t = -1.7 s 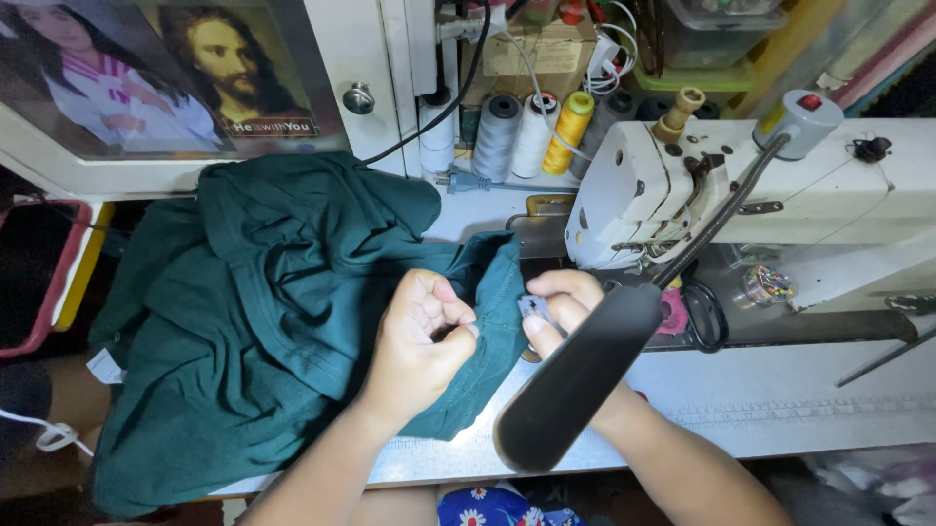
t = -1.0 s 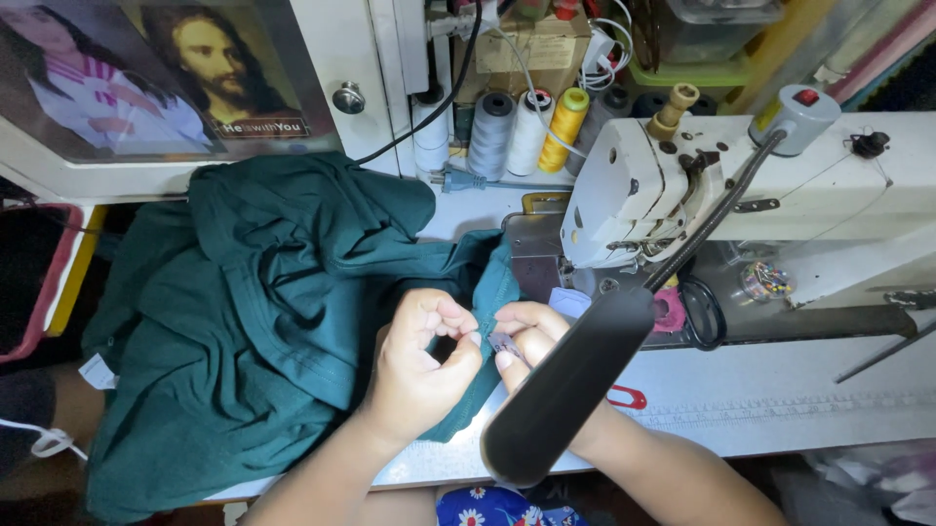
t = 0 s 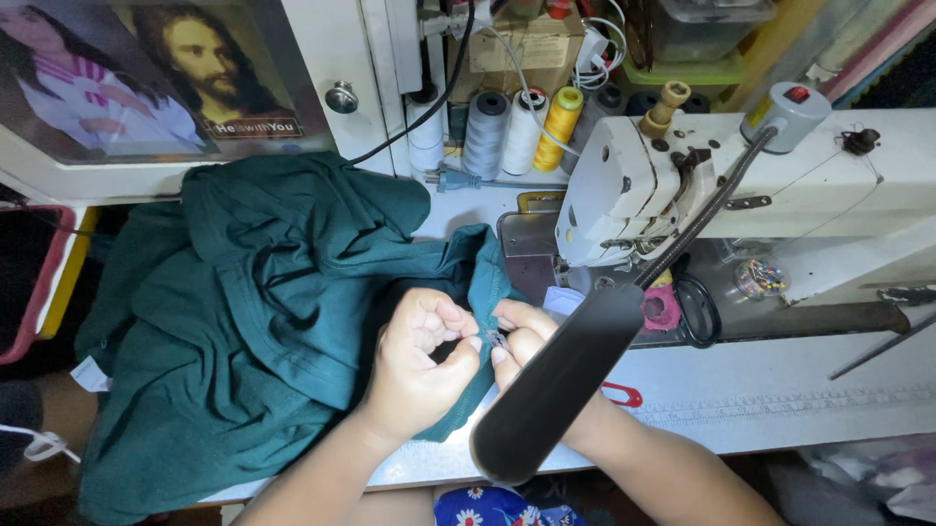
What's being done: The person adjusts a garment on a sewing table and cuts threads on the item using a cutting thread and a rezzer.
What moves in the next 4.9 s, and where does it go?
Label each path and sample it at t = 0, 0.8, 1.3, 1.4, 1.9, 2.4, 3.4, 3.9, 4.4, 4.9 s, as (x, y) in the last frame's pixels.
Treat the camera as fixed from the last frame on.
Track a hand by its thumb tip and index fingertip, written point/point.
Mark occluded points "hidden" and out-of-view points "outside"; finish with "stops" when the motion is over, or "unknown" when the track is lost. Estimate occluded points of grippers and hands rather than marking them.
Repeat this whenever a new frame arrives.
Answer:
razor blade: (497, 340) (498, 346) (494, 345) (498, 347) (506, 333) (500, 322) (505, 314) (488, 329) (485, 327) (485, 305)
left hand: (470, 341)/(457, 322) (472, 346)/(463, 322) (473, 347)/(464, 323) (472, 347)/(463, 321) (456, 325)/(444, 296) (466, 335)/(450, 289) (435, 339)/(467, 280) (474, 330)/(473, 327) (467, 332)/(470, 311) (461, 318)/(454, 305)
right hand: (503, 342)/(502, 320) (499, 338)/(498, 300) (492, 341)/(489, 304) (492, 345)/(487, 308) (496, 337)/(493, 317) (495, 323)/(500, 335) (494, 318)/(481, 328) (479, 332)/(490, 348) (493, 334)/(493, 335) (486, 307)/(478, 296)

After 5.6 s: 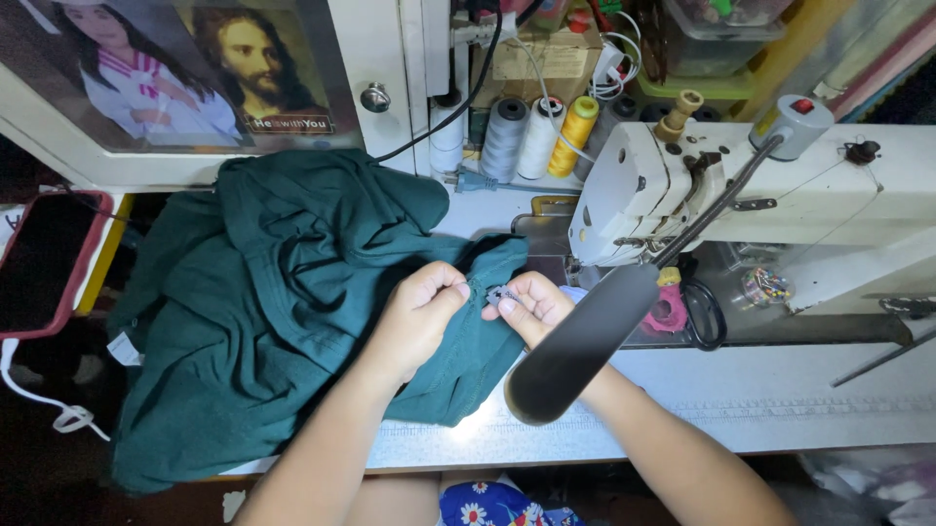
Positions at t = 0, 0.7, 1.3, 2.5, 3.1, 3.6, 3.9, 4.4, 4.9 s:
razor blade: (499, 297) (520, 323) (523, 326) (515, 327) (519, 324) (515, 328) (519, 323) (507, 320) (502, 317)
left hand: (460, 287)/(470, 298) (470, 297)/(474, 304) (481, 303)/(487, 319) (473, 294)/(480, 305) (464, 306)/(474, 309) (478, 300)/(475, 303) (468, 293)/(471, 299) (463, 296)/(467, 302) (475, 305)/(474, 311)
right hand: (502, 299)/(496, 302) (509, 324)/(512, 335) (518, 331)/(526, 341) (507, 327)/(506, 330) (509, 321)/(505, 325) (504, 323)/(499, 333) (510, 320)/(505, 332) (510, 313)/(505, 321) (504, 310)/(506, 319)

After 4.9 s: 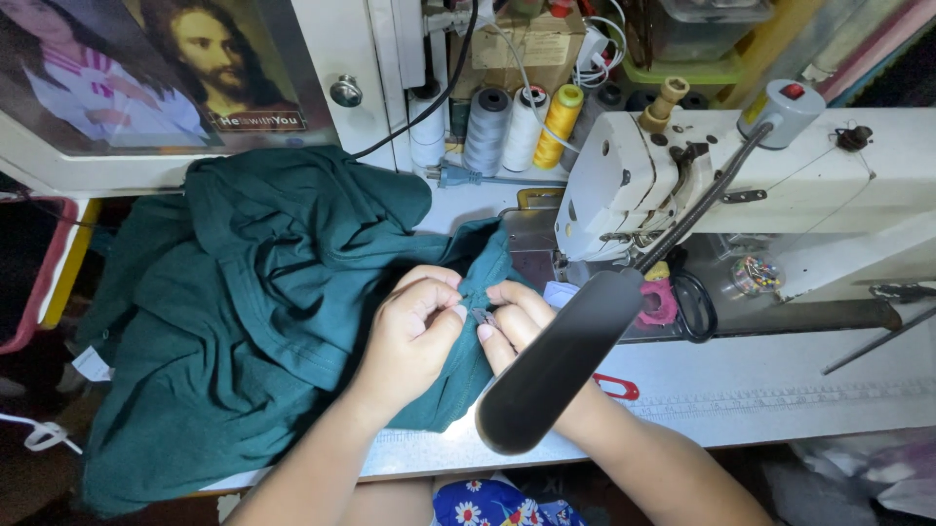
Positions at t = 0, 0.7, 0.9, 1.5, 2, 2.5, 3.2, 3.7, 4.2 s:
left hand: (457, 307)/(456, 314) (461, 313)/(461, 315) (459, 314)/(461, 316) (459, 329)/(461, 334) (451, 315)/(456, 320) (451, 316)/(461, 326) (453, 317)/(462, 326) (450, 319)/(455, 329) (451, 315)/(455, 322)
right hand: (487, 312)/(490, 321) (487, 314)/(488, 319) (484, 315)/(489, 320) (497, 319)/(497, 324) (488, 318)/(505, 345) (490, 315)/(498, 342) (488, 314)/(492, 337) (489, 320)/(502, 340) (487, 314)/(504, 338)

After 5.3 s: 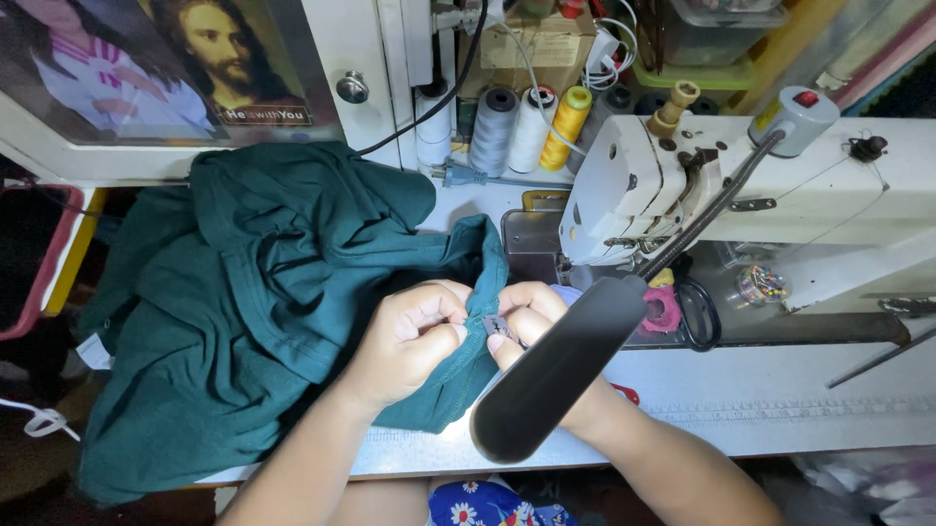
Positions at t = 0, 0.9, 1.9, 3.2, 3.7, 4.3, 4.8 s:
left hand: (452, 327)/(462, 336) (452, 326)/(462, 334) (471, 337)/(471, 332) (452, 324)/(460, 334) stops
right hand: (495, 322)/(496, 328) (487, 315)/(489, 323) (488, 317)/(508, 336) (496, 331)/(506, 360) (487, 319)/(500, 350) (487, 319)/(493, 336) (493, 313)/(499, 330)

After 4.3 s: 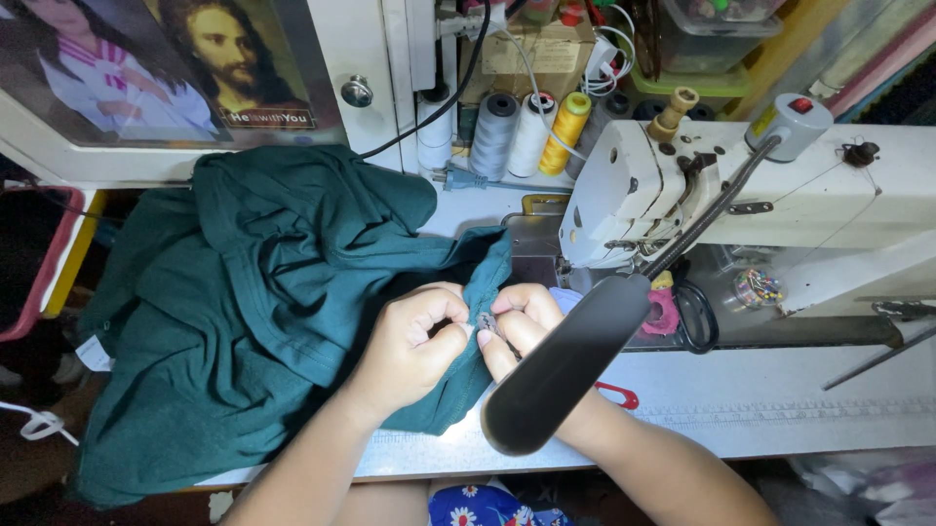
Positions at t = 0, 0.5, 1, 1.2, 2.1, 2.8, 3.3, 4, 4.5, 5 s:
razor blade: (487, 323) (494, 323) (491, 324) (486, 328) (502, 316) (506, 299) (499, 310) (491, 324) (493, 321) (489, 317)
left hand: (454, 324)/(467, 337) (449, 326)/(460, 340) (453, 334)/(456, 341) (454, 335)/(456, 342) (457, 339)/(455, 337) (446, 309)/(457, 296) (453, 298)/(454, 304) (465, 313)/(466, 311) stops
right hand: (489, 320)/(495, 338) (496, 314)/(501, 331) (493, 320)/(500, 321) (490, 323)/(500, 318) (500, 312)/(514, 323) (498, 299)/(516, 325) (499, 306)/(510, 328) (493, 319)/(493, 324) (496, 314)/(496, 306) (489, 311)/(498, 324)

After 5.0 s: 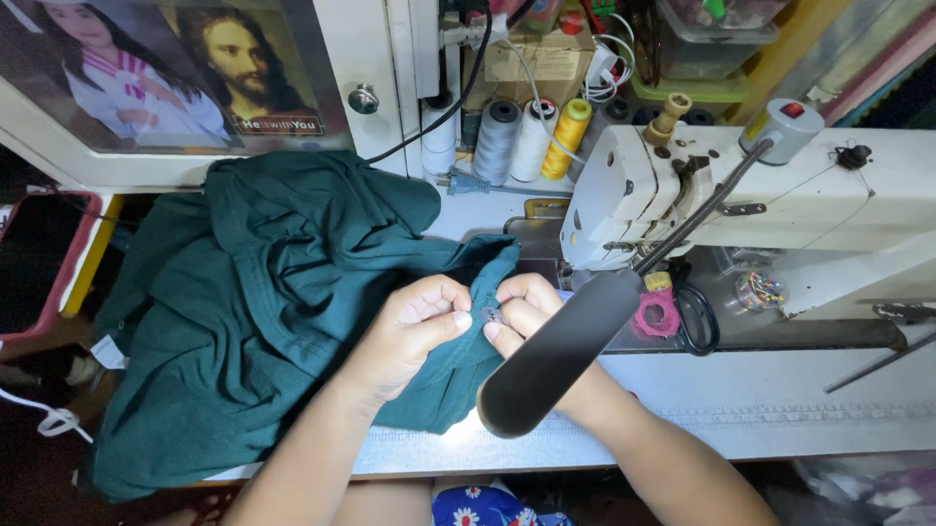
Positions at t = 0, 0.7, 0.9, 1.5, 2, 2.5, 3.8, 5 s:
right hand: (491, 310)/(499, 322) (490, 311)/(516, 331) (490, 311)/(517, 335) (492, 312)/(509, 337) (490, 317)/(504, 343) (488, 320)/(504, 335) (490, 316)/(499, 336) (495, 321)/(510, 346)

